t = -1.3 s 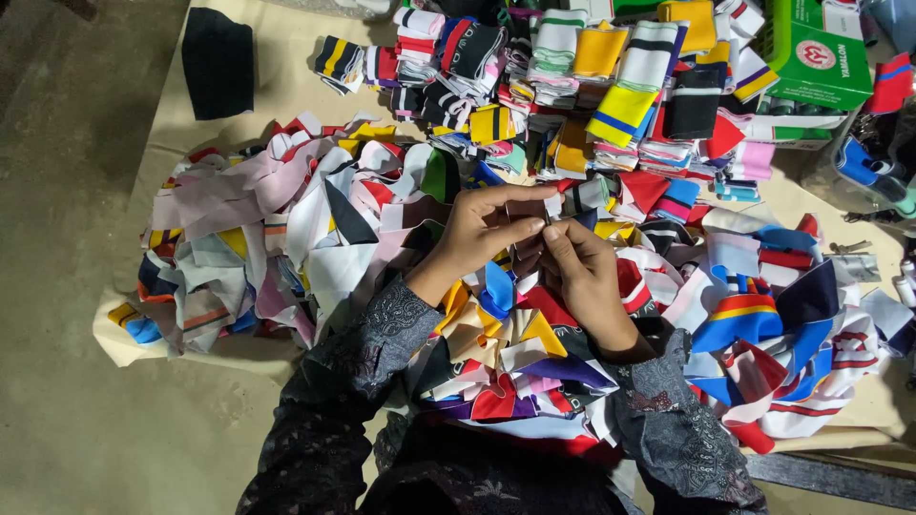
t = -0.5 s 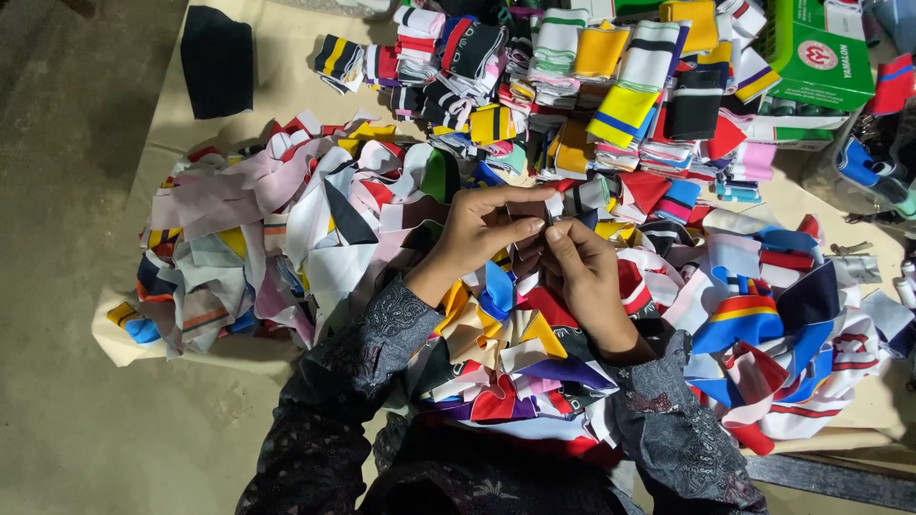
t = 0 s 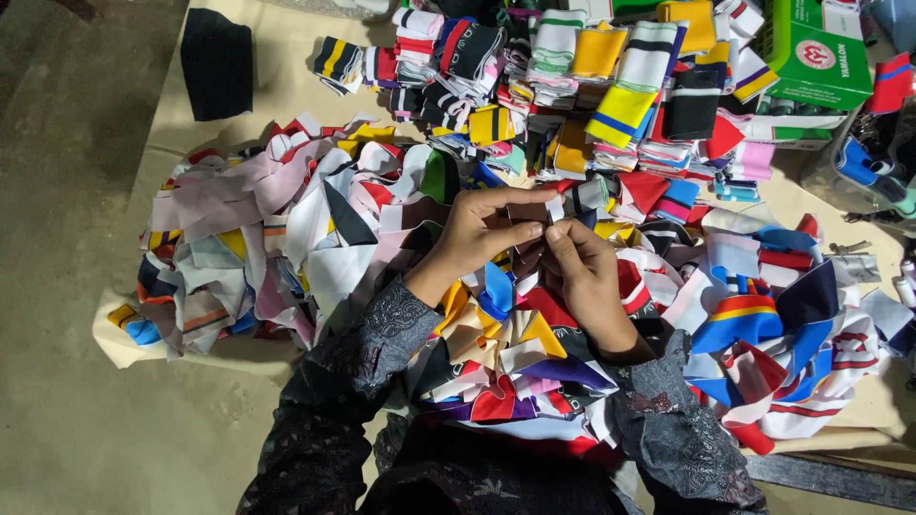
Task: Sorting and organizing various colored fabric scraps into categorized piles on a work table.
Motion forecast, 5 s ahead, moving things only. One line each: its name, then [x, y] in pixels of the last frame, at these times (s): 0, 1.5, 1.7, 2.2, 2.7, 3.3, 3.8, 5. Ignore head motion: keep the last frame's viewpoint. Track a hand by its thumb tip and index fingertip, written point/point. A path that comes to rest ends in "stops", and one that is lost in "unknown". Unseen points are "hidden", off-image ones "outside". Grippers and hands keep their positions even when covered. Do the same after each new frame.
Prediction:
brown and white fabric strip: [532, 213] [531, 213] [530, 210] [531, 210] [537, 214] [536, 220] [543, 212] [501, 228]
small dark thread snips: [550, 226] [548, 225] [547, 226] [549, 225] [554, 223] [552, 222] [576, 210] hidden
left hand: [543, 226]/[556, 188] [540, 212]/[548, 186] [538, 220]/[547, 185] [543, 222]/[551, 182] [550, 227]/[559, 188] [539, 218]/[552, 193] [534, 206]/[545, 179] unknown
right hand: [555, 231]/[536, 251] [553, 229]/[536, 250] [551, 229]/[531, 249] [554, 228]/[534, 248] [561, 229]/[543, 248] [558, 227]/[541, 247] [584, 217]/[565, 239] [573, 215]/[551, 235]

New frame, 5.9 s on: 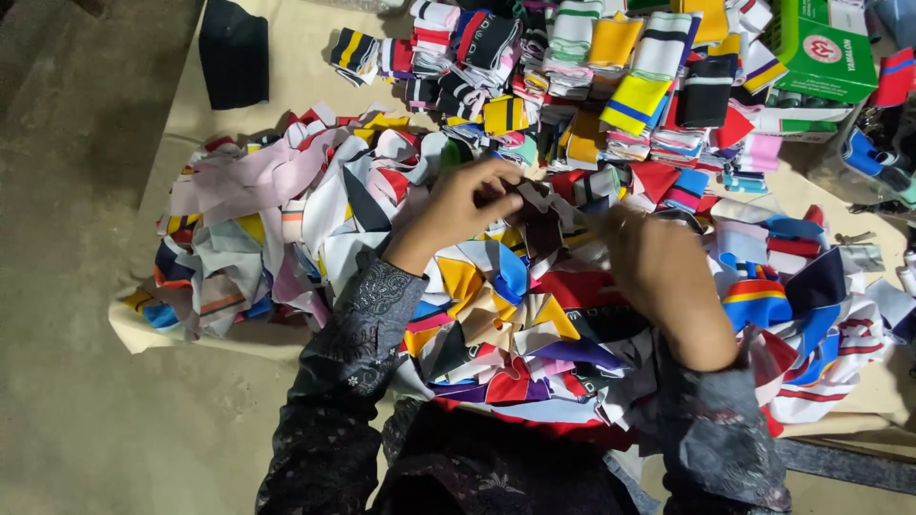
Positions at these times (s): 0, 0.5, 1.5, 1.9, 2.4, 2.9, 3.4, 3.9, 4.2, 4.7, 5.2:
brown and white fabric strip: [538, 207] [540, 217] [563, 203] [555, 197] [556, 194] [560, 192] [559, 193] [568, 198] [576, 197] [567, 202] [539, 191]
small dark thread snips: hidden hidden [598, 207] [603, 206] [607, 203] hidden hidden hidden hidden [619, 189] hidden
left hand: [514, 201]/[521, 183] [528, 188]/[539, 187] [568, 197]/[562, 192] [501, 181]/[513, 164] [527, 192]/[534, 218] [608, 295]/[589, 277] [587, 305]/[593, 280] [590, 334]/[577, 332] [584, 345]/[573, 333] [563, 189]/[562, 211] [536, 168]/[531, 167]
right hand: [598, 230]/[602, 235] [582, 180]/[572, 202] [604, 181]/[585, 204] [607, 180]/[588, 201] [614, 178]/[592, 198] [600, 134]/[592, 170] [592, 146]/[577, 176] [609, 145]/[593, 176] [640, 144]/[622, 176] [635, 155]/[608, 188] [603, 184]/[588, 214]

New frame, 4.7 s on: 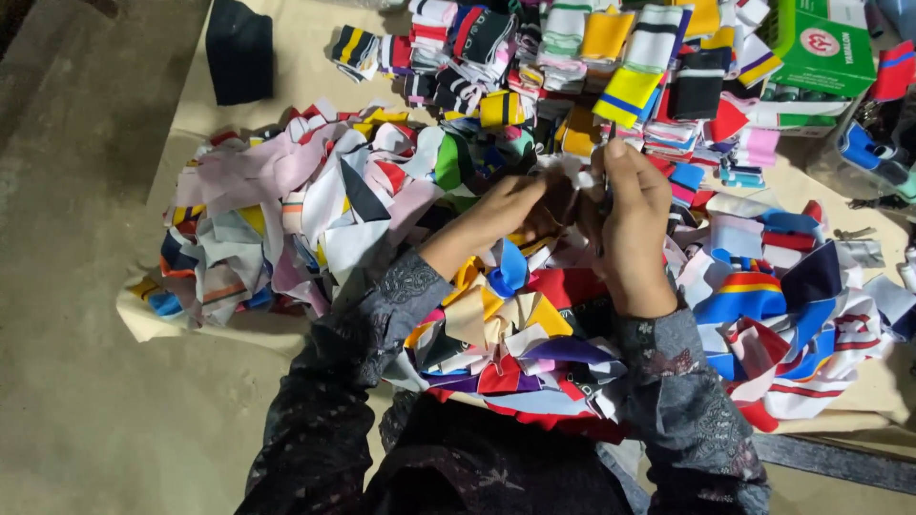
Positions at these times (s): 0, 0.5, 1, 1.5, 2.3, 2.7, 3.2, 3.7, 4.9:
brown and white fabric strip: [558, 193] [531, 183] [534, 182] [527, 203] [532, 199] [531, 189] [537, 213] [532, 203] [528, 187]
small dark thread snips: [607, 179] hidden hidden hidden hidden [594, 176] [602, 195] [606, 195] [555, 211]
left hand: [555, 181]/[556, 203] [526, 158]/[524, 159] [518, 167]/[535, 155] [517, 182]/[540, 184] [513, 201]/[552, 198] [512, 186]/[542, 183] [534, 186]/[560, 200] [528, 169]/[553, 170] [524, 164]/[535, 150]
right hand: [621, 144]/[596, 177] [591, 174]/[577, 204] [622, 185]/[631, 208] [571, 201]/[579, 211] [605, 172]/[590, 188] [598, 176]/[583, 195] [611, 176]/[591, 198] [615, 179]/[588, 184] [560, 209]/[548, 198]

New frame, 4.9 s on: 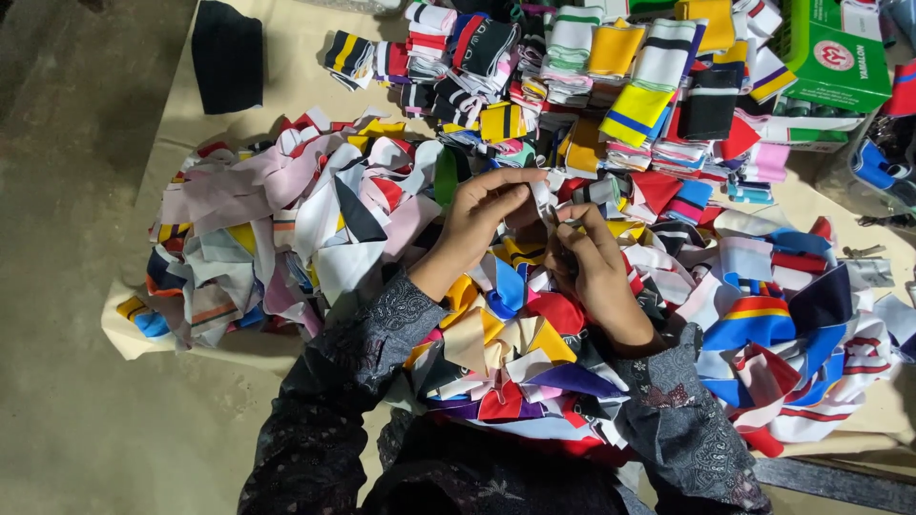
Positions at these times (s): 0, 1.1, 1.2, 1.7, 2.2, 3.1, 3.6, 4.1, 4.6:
left hand: [528, 184]/[541, 169] [553, 220]/[560, 176] [553, 220]/[559, 176] [554, 220]/[560, 175] [542, 198]/[555, 177] [551, 217]/[562, 177] [547, 207]/[556, 171] [550, 216]/[558, 175] [551, 220]/[560, 177]

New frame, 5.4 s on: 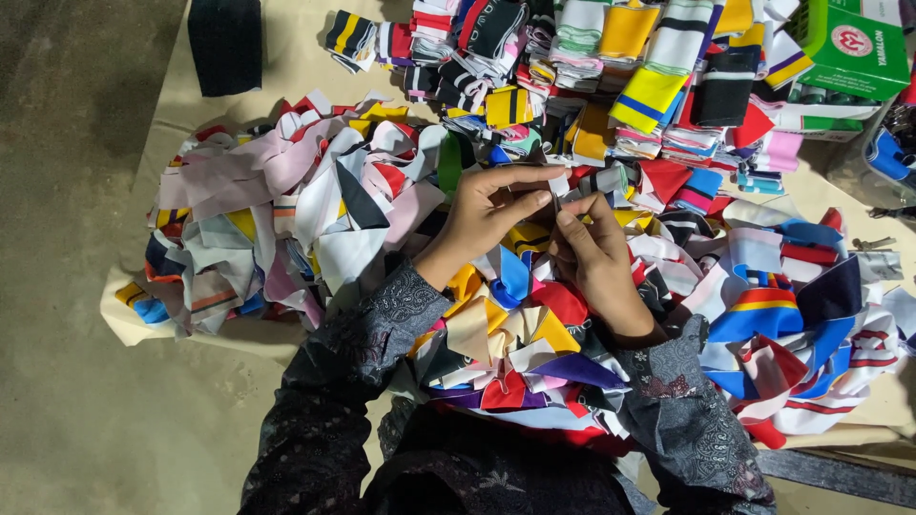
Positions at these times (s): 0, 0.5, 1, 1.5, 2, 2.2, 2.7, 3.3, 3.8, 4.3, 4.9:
left hand: [555, 193]/[566, 165] [561, 207]/[568, 164] [557, 199]/[566, 162] [557, 205]/[570, 163] [552, 194]/[567, 161] [558, 201]/[570, 162] [550, 195]/[568, 163] [553, 210]/[568, 172] [547, 199]/[561, 171] [551, 214]/[565, 178] [547, 205]/[564, 178]

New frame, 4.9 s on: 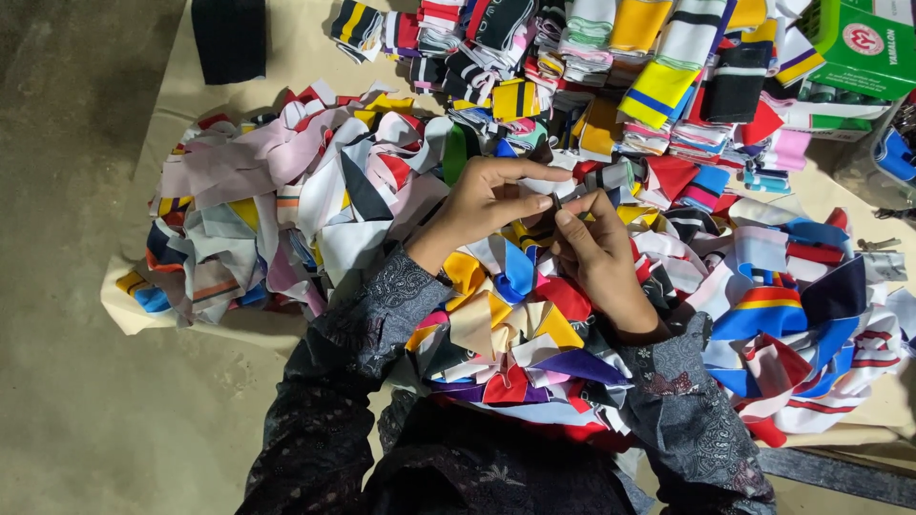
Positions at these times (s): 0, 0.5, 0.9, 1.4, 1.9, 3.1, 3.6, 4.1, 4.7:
brown and white fabric strip: [545, 192] [545, 196] [546, 199] [546, 201] [546, 205] [547, 211] [540, 200] [523, 192] [518, 205]
small dark thread snips: [558, 209] [558, 210] [556, 212] [556, 214] [555, 215] [554, 215] [552, 211] [608, 223] hidden
left hand: [554, 200]/[572, 172] [552, 204]/[575, 175] [553, 211]/[577, 179] [550, 213]/[578, 180] [548, 221]/[573, 182] [547, 230]/[577, 193] [542, 206]/[567, 170] [522, 153]/[531, 140] [537, 182]/[544, 169]
right hand: [564, 216]/[557, 211] [561, 219]/[555, 214] [561, 221]/[555, 216] [560, 219]/[556, 217] [558, 219]/[555, 218] [558, 219]/[555, 216] [558, 222]/[557, 215] [589, 247]/[606, 208] [548, 223]/[543, 206]

